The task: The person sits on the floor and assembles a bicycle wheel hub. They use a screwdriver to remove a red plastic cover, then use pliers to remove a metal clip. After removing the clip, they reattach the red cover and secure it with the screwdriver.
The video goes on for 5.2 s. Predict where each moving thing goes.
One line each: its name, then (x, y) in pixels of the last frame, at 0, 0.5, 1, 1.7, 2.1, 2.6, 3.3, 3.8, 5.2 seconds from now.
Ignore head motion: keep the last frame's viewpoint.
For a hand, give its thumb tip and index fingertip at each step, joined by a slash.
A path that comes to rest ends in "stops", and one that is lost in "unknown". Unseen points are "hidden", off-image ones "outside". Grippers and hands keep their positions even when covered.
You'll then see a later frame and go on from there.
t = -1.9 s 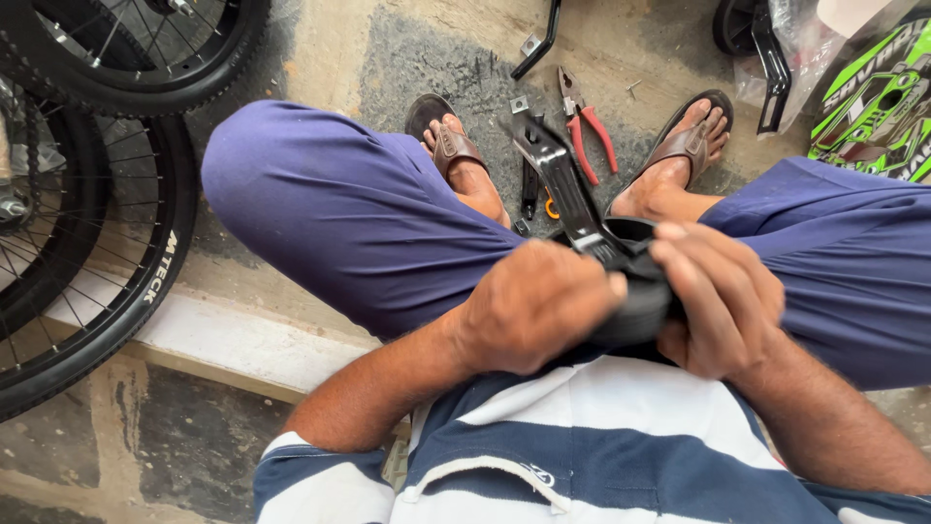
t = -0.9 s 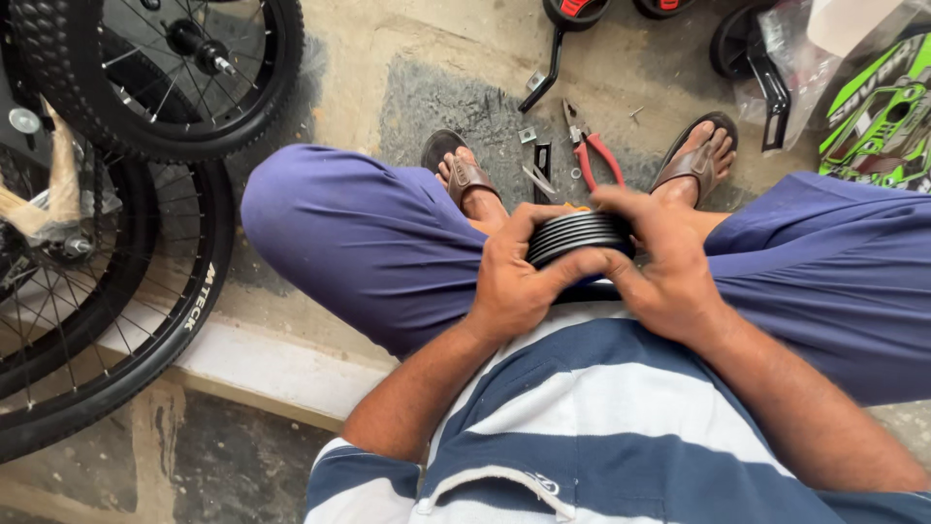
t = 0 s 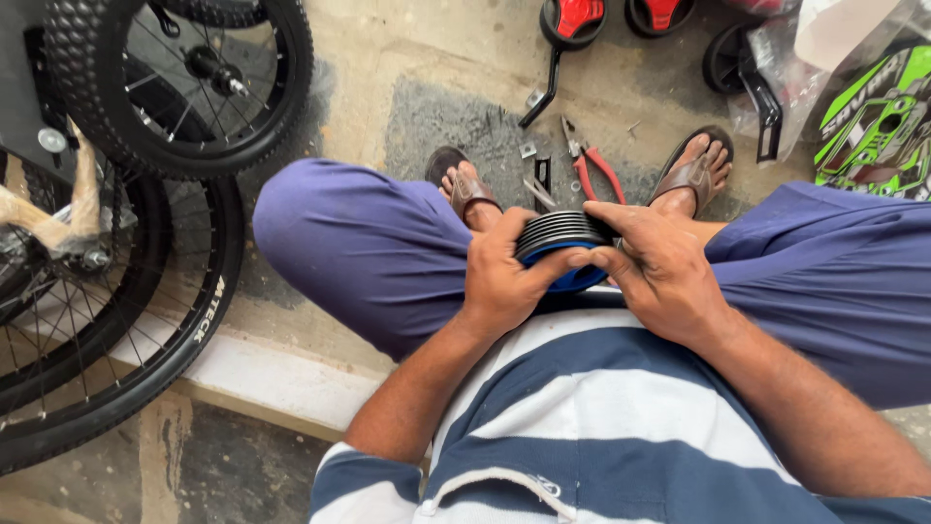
black training wheel with blue cap and bracket: (564, 247) (569, 249) (595, 272) (627, 296) (646, 306) (648, 305) (599, 258) (599, 239) (579, 238)
left hand: (582, 253)/(549, 231) (582, 269)/(557, 209) (582, 299)/(577, 237) (589, 354)/(615, 363) (600, 362)/(622, 382) (606, 367)/(613, 382) (611, 300)/(582, 238) (599, 273)/(585, 228) (570, 233)/(562, 201)
right hand: (597, 255)/(595, 205) (594, 268)/(598, 207) (607, 292)/(621, 242) (663, 366)/(661, 362) (671, 371)/(663, 378) (676, 376)/(670, 377) (614, 275)/(634, 213) (611, 266)/(618, 224) (599, 229)/(605, 197)

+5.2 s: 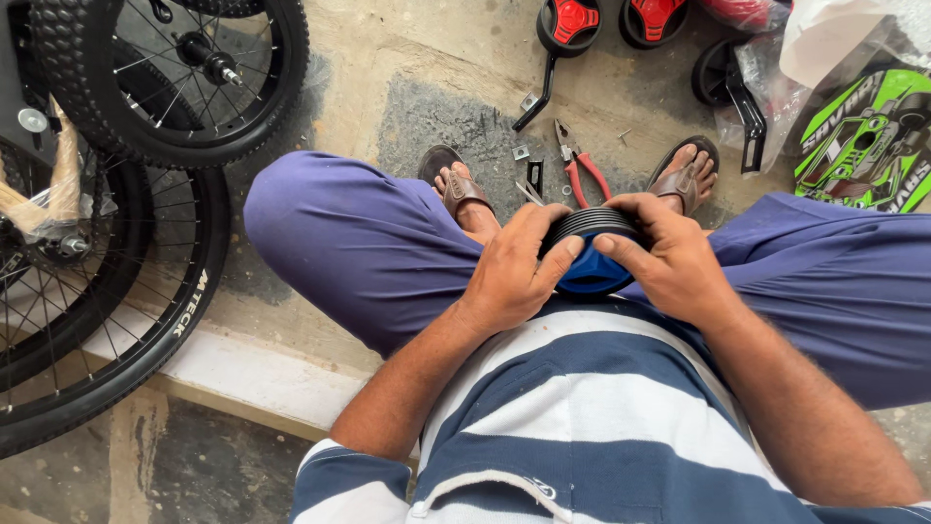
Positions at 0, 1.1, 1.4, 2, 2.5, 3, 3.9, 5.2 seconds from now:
black training wheel with blue cap and bracket: (594, 250) (679, 40) (658, 96) (671, 104) stops
black training wheel with red cap and bracket: (569, 23) (569, 23) (569, 23) (569, 23) (589, 25) outside outside outside
orange-handled scissors: (531, 195) (531, 195) (531, 195) (531, 195) (531, 195) (531, 195) (548, 217) (695, 114)
left hand: (576, 243)/(568, 212) (565, 134)/(547, 140) (638, 45)/(609, 37) (555, 4)/(535, 2) (539, 11)/(521, 9) outside outside (556, 48)/outside
right hand: (602, 241)/(608, 209) (716, 104)/(725, 82) (672, 115)/(690, 105) (693, 124)/(697, 84) (577, 84)/(587, 73) (548, 66)/(564, 38) (539, 224)/(548, 200) (625, 102)/(628, 102)

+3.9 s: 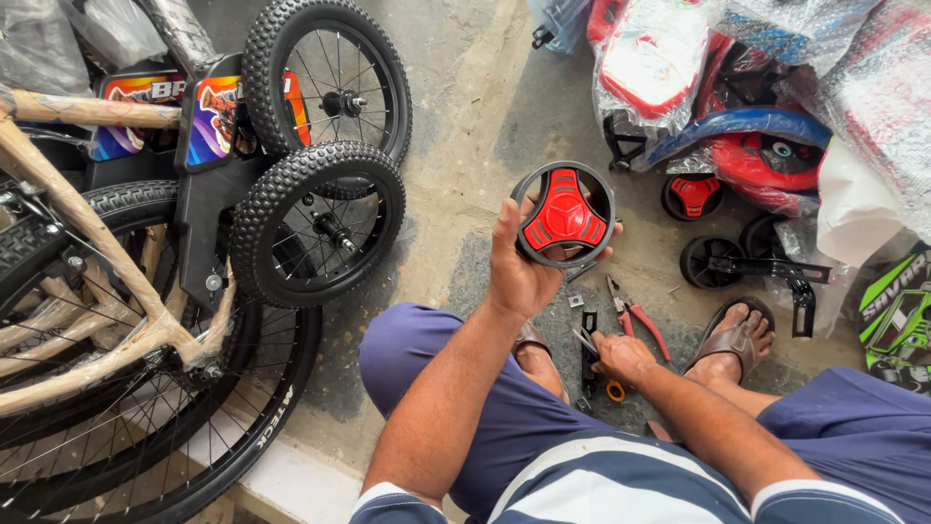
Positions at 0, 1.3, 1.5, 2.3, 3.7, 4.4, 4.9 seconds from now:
black training wheel with red cap and bracket: (563, 215) (635, 280) (649, 291) (694, 323) (651, 296) (667, 318) (659, 313)
orange-handled scissors: (601, 364) (718, 326) (723, 332) (750, 351) (744, 336) (716, 333) (740, 323)
left hand: (501, 204)/(572, 184) (599, 284)/(611, 205) (611, 298)/(622, 211) (651, 346)/(655, 254) (602, 289)/(619, 221) (626, 309)/(655, 245) (614, 291)/(647, 242)
right hand: (593, 368)/(601, 346) (660, 303)/(664, 299) (658, 304)/(661, 301) (662, 322)/(680, 324) (671, 309)/(678, 308) (673, 307)/(675, 316) (694, 299)/(696, 297)

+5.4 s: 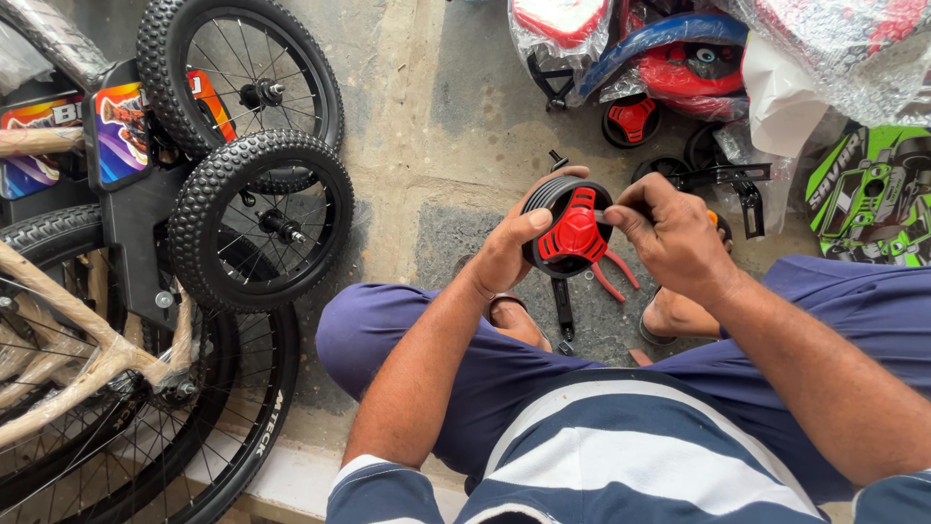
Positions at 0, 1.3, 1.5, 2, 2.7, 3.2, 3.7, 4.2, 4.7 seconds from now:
black training wheel with red cap and bracket: (569, 224) (560, 209) (561, 214) (562, 215) (554, 209) (556, 202) (559, 204) (560, 212) (554, 207)
orange-handled scissors: (655, 221) (636, 224) (632, 229) (631, 235) (630, 234) (632, 235) (622, 235) (617, 241) (612, 238)
left hand: (545, 218)/(582, 172) (555, 202)/(553, 195) (553, 199)/(553, 198) (555, 199)/(552, 200) (537, 185)/(546, 183) (549, 183)/(547, 171) (557, 191)/(551, 176) (558, 199)/(557, 187) (541, 179)/(548, 186)
right hand: (610, 212)/(625, 206) (604, 229)/(620, 221) (603, 237)/(616, 223) (602, 241)/(612, 234) (599, 232)/(606, 221) (623, 251)/(609, 218) (610, 246)/(619, 226) (597, 255)/(608, 239) (606, 254)/(608, 234)

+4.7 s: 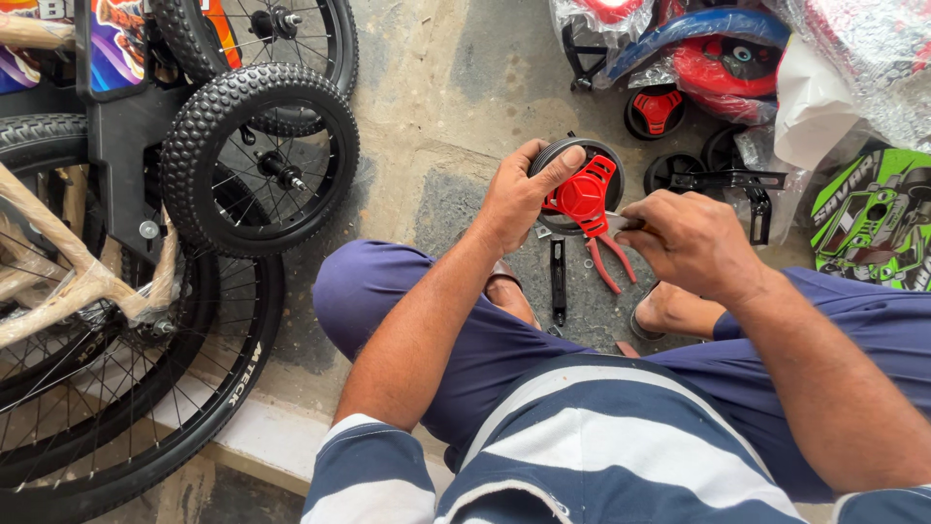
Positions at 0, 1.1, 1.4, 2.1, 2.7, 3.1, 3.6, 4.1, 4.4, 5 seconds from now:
black training wheel with red cap and bracket: (577, 186) (564, 141) (568, 145) (594, 179) (602, 190) (612, 182) (623, 181) (578, 158) (569, 191) (586, 202)
orange-handled scissors: (633, 226) (643, 219) (658, 212) (627, 211) (652, 206) (668, 188) (676, 174) (691, 165) (685, 180) (641, 203)
left hand: (572, 154)/(573, 165) (549, 145)/(532, 133) (554, 152)/(532, 110) (585, 157)/(590, 123) (592, 170)/(606, 139) (604, 175)/(597, 128) (608, 180)/(620, 166) (560, 127)/(571, 127) (535, 128)/(569, 157) (586, 139)/(575, 177)
right hand: (624, 242)/(630, 221) (627, 233)/(623, 204) (643, 222)/(642, 196) (589, 221)/(613, 192) (611, 208)/(629, 191) (631, 181)/(636, 177) (640, 188)/(642, 181) (678, 173)/(668, 158) (684, 204)/(672, 158) (669, 226)/(616, 191)

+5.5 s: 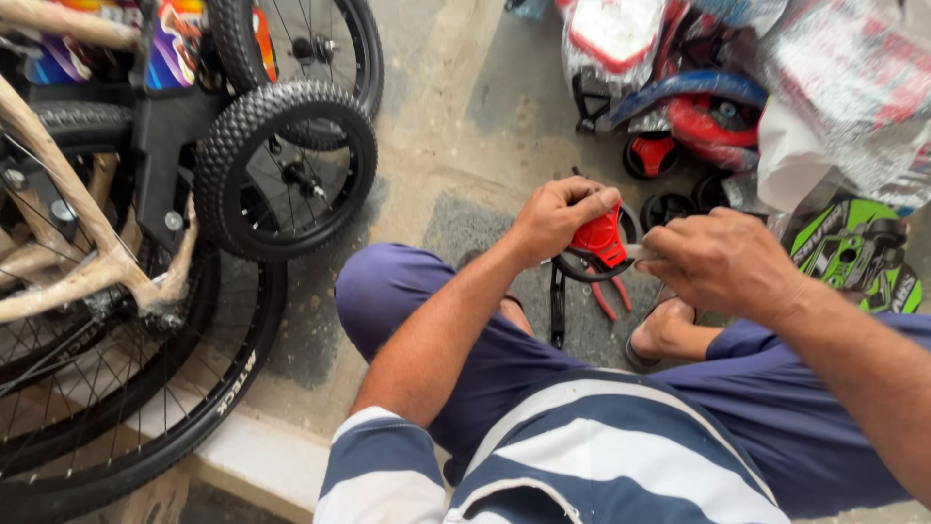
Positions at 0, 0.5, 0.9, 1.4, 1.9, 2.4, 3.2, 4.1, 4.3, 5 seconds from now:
black training wheel with red cap and bracket: (596, 237) (595, 241) (592, 244) (593, 254) (589, 263) (588, 245) (579, 236) (581, 229) (582, 238) (580, 216)
orange-handled scissors: (646, 253) (645, 258) (639, 259) (639, 264) (638, 283) (640, 288) (608, 293) (628, 284) (629, 283) (610, 284)
left hand: (611, 195)/(611, 208) (606, 192)/(613, 208) (608, 196)/(615, 212) (614, 207)/(620, 223) (617, 218)/(618, 234) (607, 201)/(608, 216) (587, 185)/(586, 213) (587, 180)/(593, 203) (592, 186)/(595, 210) (574, 173)/(576, 189)
right hand: (645, 272)/(662, 254) (643, 278)/(656, 260) (639, 278)/(648, 257) (640, 284)/(664, 274) (622, 299)/(637, 279) (625, 313)/(641, 284) (601, 316)/(605, 290) (624, 311)/(621, 277) (624, 307)/(619, 276) (601, 303)/(608, 279)

